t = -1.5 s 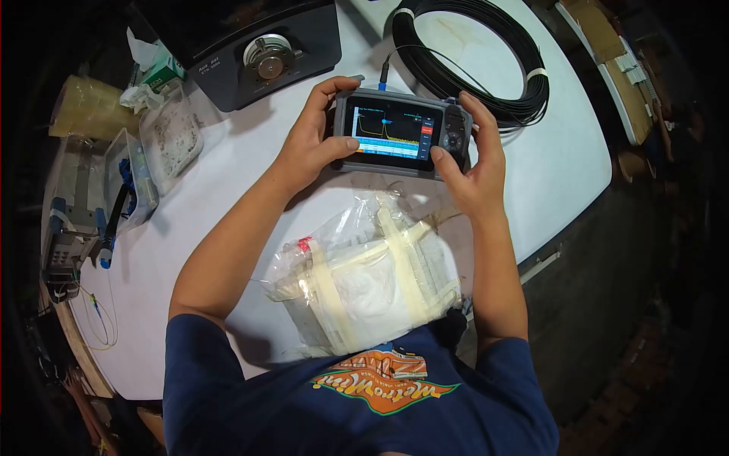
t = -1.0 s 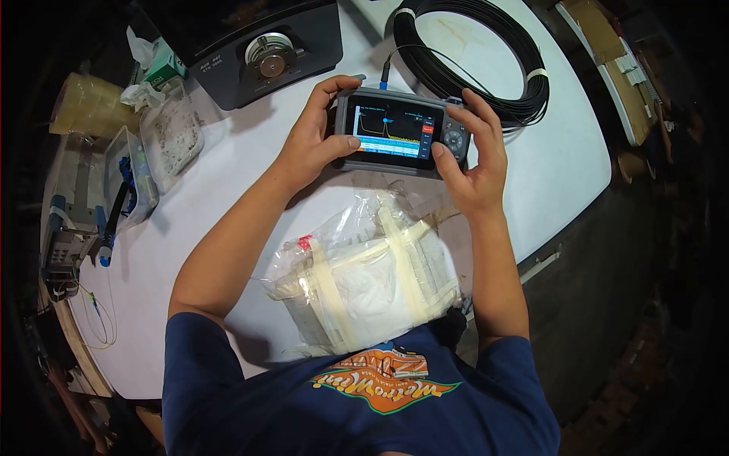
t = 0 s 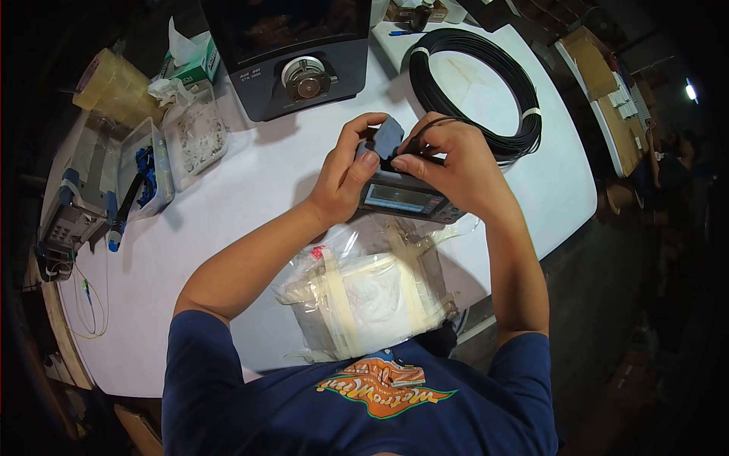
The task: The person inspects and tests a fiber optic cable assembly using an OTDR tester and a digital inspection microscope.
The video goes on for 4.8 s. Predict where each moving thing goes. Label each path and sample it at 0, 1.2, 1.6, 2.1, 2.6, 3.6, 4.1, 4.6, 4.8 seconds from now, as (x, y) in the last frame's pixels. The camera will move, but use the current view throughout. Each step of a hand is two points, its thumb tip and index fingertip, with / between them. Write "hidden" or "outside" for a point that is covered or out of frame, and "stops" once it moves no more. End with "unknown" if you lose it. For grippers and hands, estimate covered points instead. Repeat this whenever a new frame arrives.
gray handheld OTDR tester: (410, 190) (407, 197) (410, 195) (405, 191) (405, 188) (416, 182) (418, 170) stops
black fiber cable end with blue connector: (401, 157) (414, 165) (423, 153) (410, 158) (406, 154) (412, 135) (413, 121) stops
left hand: (376, 152)/(379, 117) (387, 161)/(400, 141) (376, 169)/(390, 145) (379, 161)/(391, 139) (380, 149)/(394, 135) (379, 133)/(393, 126) (371, 121)/(385, 112) (370, 122)/(381, 110) (393, 144)/(382, 104)
right hand: (399, 168)/(410, 154) (411, 172)/(422, 165) (427, 150)/(431, 150) (414, 152)/(423, 155) (408, 151)/(420, 145) (408, 148)/(421, 140) (449, 172)/(461, 146) (446, 168)/(460, 144) (435, 166)/(459, 142)

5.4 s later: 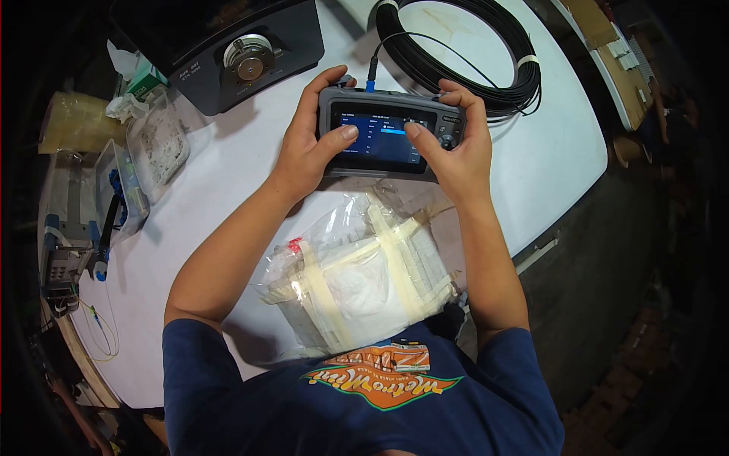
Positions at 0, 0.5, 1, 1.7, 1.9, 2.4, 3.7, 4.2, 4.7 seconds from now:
left hand: (356, 130)/(341, 70) (353, 133)/(340, 69) (340, 115)/(335, 67) (317, 84)/(342, 80) (319, 86)/(334, 87) (314, 91)/(325, 89) (312, 105)/(324, 95) (321, 108)/(324, 88) (322, 108)/(325, 88)
right hand: (407, 129)/(442, 99) (422, 128)/(440, 98) (454, 118)/(451, 85) (460, 104)/(443, 86) (459, 107)/(443, 87) (469, 109)/(448, 94) (461, 121)/(460, 101) (451, 123)/(457, 100) (446, 125)/(458, 99)

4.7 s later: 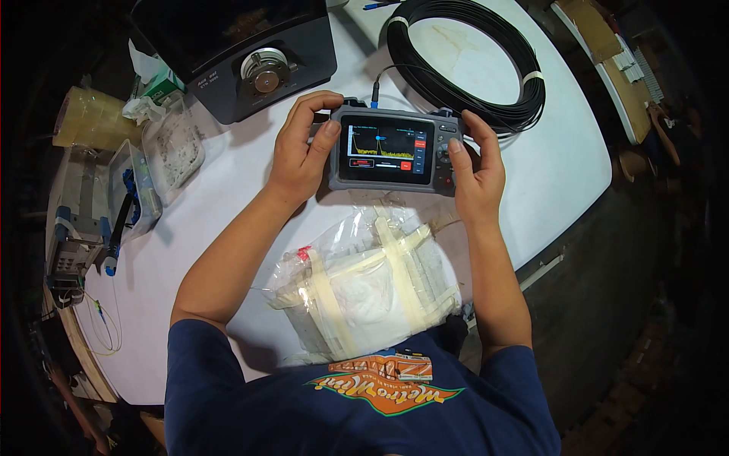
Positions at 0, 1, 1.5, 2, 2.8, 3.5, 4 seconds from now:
left hand: (334, 123)/(337, 103) (333, 110)/(335, 96) (336, 115)/(341, 95) (337, 114)/(342, 95) (338, 115)/(341, 100) (341, 117)/(353, 107) (337, 115)/(350, 108)
right hand: (451, 141)/(464, 116) (403, 90)/(410, 92) (367, 104)/(397, 108) (369, 99)/(397, 108) (362, 110)/(397, 117) (385, 101)/(401, 109) (472, 114)/(446, 113)

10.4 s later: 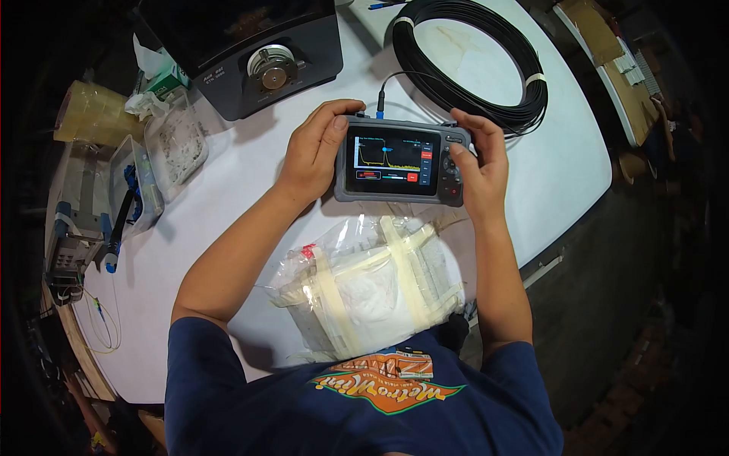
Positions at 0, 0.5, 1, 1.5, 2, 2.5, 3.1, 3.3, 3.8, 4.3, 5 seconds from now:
right hand: (455, 144)/(464, 115) (449, 144)/(453, 117) (462, 136)/(457, 117) (457, 161)/(453, 119) (457, 162)/(453, 118) (452, 176)/(454, 116) (455, 176)/(454, 116) (452, 172)/(454, 117) stops

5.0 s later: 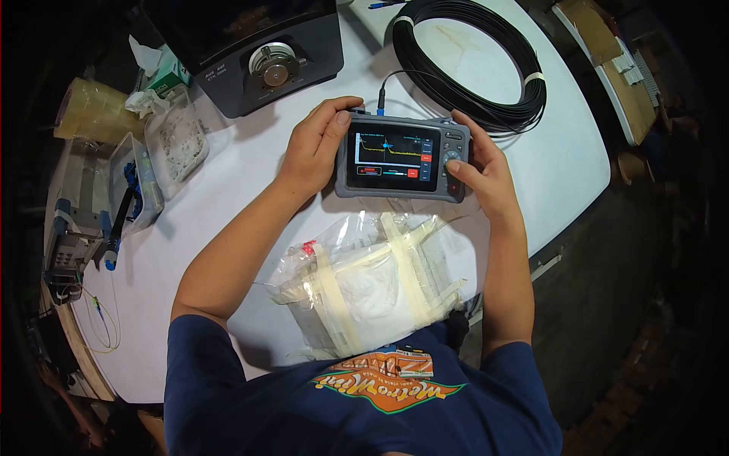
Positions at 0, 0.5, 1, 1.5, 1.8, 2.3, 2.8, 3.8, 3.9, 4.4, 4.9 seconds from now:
left hand: (345, 113)/(358, 105) (345, 112)/(358, 105) (368, 137)/(360, 106) (369, 150)/(360, 104) (370, 151)/(360, 105) (370, 151)/(360, 105) (366, 136)/(360, 104) (363, 124)/(361, 106) stops

